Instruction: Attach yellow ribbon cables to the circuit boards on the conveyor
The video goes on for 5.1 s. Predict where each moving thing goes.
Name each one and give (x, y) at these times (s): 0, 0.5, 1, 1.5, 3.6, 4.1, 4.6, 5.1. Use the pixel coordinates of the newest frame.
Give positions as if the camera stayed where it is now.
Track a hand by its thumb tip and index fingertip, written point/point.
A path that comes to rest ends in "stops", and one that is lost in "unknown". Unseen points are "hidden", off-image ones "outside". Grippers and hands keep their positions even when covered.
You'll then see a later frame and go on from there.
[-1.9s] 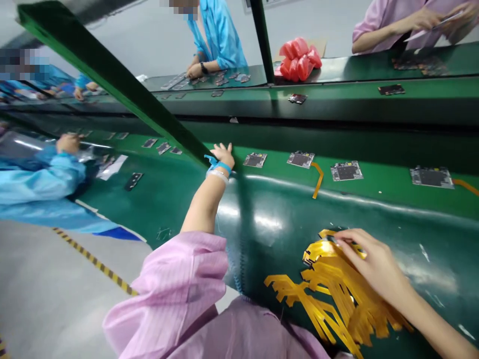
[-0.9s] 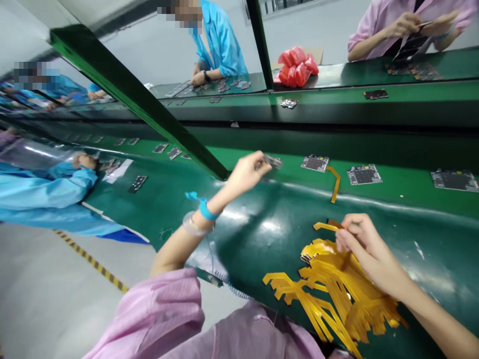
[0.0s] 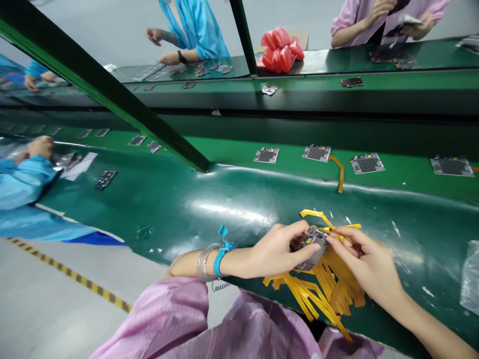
gray circuit board: (311, 248) (308, 250) (309, 257) (308, 258) (278, 155) stops
yellow ribbon cable: (338, 237) (337, 250) (332, 254) (331, 255) (303, 163) stops
left hand: (319, 245)/(306, 248) (326, 241)/(316, 237) (321, 252)/(307, 248) (319, 253)/(308, 249) (229, 157)/(230, 151) (219, 151)/(214, 144) unknown
right hand: (332, 238)/(331, 238) (334, 248)/(336, 264) (327, 251)/(326, 268) (324, 254)/(325, 272) (316, 202)/(313, 204) unknown

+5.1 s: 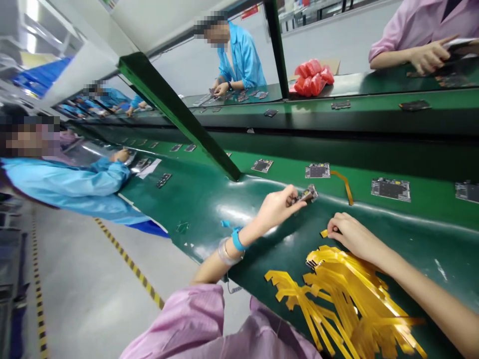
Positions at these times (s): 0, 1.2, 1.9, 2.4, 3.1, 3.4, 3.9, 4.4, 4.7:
gray circuit board: (305, 195) (339, 268) (331, 282) (333, 285) (335, 282) (335, 281) (328, 271) (300, 216) (285, 178)
yellow ribbon cable: (326, 233) (373, 269) (360, 283) (358, 283) (361, 278) (363, 282) (366, 280) (328, 230) (298, 198)
left hand: (303, 202)/(295, 197) (338, 264)/(339, 247) (348, 276)/(336, 266) (347, 276)/(336, 265) (351, 275)/(340, 263) (354, 273)/(328, 259) (340, 252)/(329, 257) (265, 209)/(270, 203) (246, 214)/(252, 211)
right hand: (330, 232)/(332, 236) (361, 265)/(356, 261) (353, 280)/(352, 293) (349, 277)/(351, 294) (350, 277)/(353, 293) (353, 275)/(349, 289) (362, 268)/(343, 278) (299, 212)/(302, 214) (284, 172)/(283, 176)

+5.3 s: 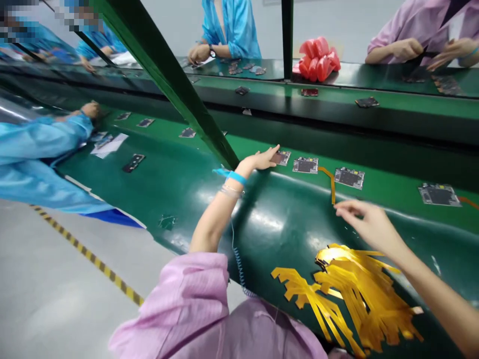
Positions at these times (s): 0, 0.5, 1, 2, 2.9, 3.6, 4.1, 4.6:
gray circuit board: (280, 157) (290, 160) (368, 258) (380, 279) (383, 282) (337, 217) (338, 174) (338, 174)
yellow ribbon cable: hidden hidden (397, 260) (395, 284) (391, 284) (361, 215) (463, 214) (463, 214)
left hand: (275, 165)/(282, 148) (285, 166)/(280, 161) (357, 268)/(354, 244) (380, 283)/(364, 278) (379, 286)/(359, 279) (308, 218)/(307, 210) (276, 214)/(279, 211) (282, 206)/(285, 205)
right hand: (338, 211)/(335, 211) (328, 248)/(328, 256) (375, 257)/(373, 258) (390, 283)/(391, 298) (381, 288)/(380, 296) (333, 214)/(329, 214) (306, 237)/(307, 238) (294, 280)/(289, 277)

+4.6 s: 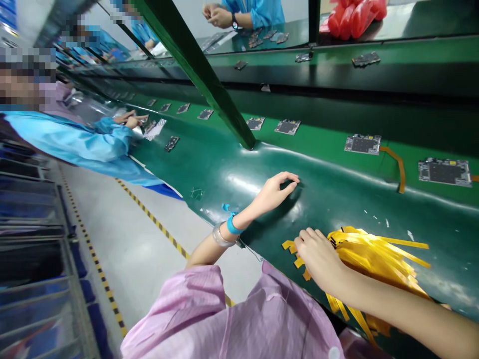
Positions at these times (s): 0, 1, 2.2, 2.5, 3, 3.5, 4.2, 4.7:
gray circuit board: (255, 124) (270, 125) (398, 256) (401, 267) (384, 264) (380, 261) (384, 260) (371, 250)
yellow ribbon cable: hidden hidden (451, 292) (420, 279) (408, 276) (405, 274) (408, 274) (412, 273)
left hand: (296, 184)/(299, 184) (278, 129)/(274, 123) (396, 249)/(366, 242) (395, 271)/(364, 256) (382, 272)/(363, 261) (380, 272)/(364, 259) (381, 271)/(363, 260) (385, 256)/(346, 243)
right hand: (304, 255)/(299, 252) (309, 235)/(308, 243) (420, 271)/(410, 268) (399, 281)/(415, 303) (391, 279)/(401, 297) (385, 275)/(396, 293) (386, 276)/(396, 293) (404, 254)/(376, 257)

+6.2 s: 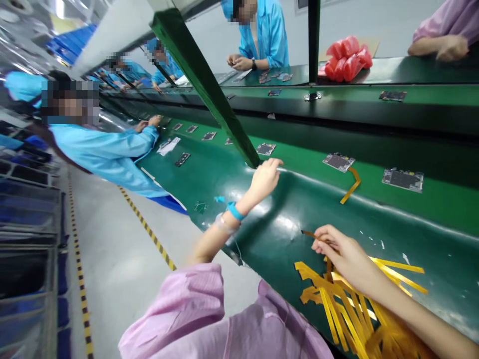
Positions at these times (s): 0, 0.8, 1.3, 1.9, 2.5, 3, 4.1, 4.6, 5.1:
gray circuit board: (265, 149) (304, 162) (361, 271) (371, 273) (355, 280) (354, 280) (336, 165) (330, 243) (339, 237)
yellow ribbon cable: (320, 238) (427, 260) (427, 284) (437, 290) (396, 282) (397, 280) (371, 188) (377, 220) (379, 218)
left hand: (278, 174)/(284, 166) (304, 167)/(298, 161) (351, 279)/(333, 268) (369, 275)/(350, 259) (365, 297)/(360, 285) (365, 295)/(357, 287) (303, 205)/(303, 194) (331, 264)/(317, 246) (330, 262)/(310, 249)
right hand: (319, 242)/(314, 244) (373, 258)/(373, 250) (372, 273)/(366, 275) (376, 288)/(380, 273) (371, 291)/(373, 308) (367, 293)/(369, 308) (345, 172)/(346, 174) (349, 265)/(344, 265) (375, 253)/(371, 254)

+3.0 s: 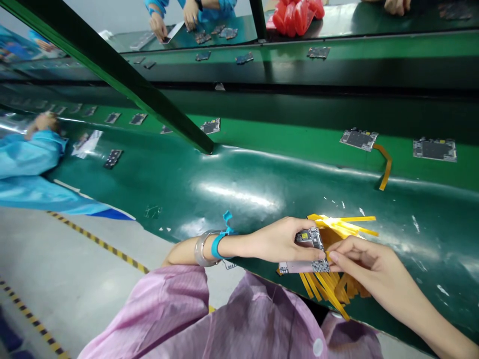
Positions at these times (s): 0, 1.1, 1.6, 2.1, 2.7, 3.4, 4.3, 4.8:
gray circuit board: (306, 253) (290, 133) (267, 232) (271, 225) (291, 238) (301, 240) (298, 240) (297, 227)
yellow ribbon cable: (335, 252) (319, 150) hidden (291, 186) (318, 206) (329, 221) (313, 222) (320, 205)
left hand: (327, 257)/(321, 250) (264, 184)/(264, 172) (285, 242)/(269, 227) (287, 238)/(264, 231) (306, 253)/(283, 249) (315, 250)/(307, 232) (320, 243)/(314, 236) (317, 210)/(313, 212)
right hand: (328, 255)/(331, 266) (301, 139)/(306, 142) (306, 237)/(304, 236) (328, 219)/(325, 221) (325, 229)/(319, 229) (325, 242)/(327, 254) (316, 243)/(315, 250) (313, 230)/(313, 235)

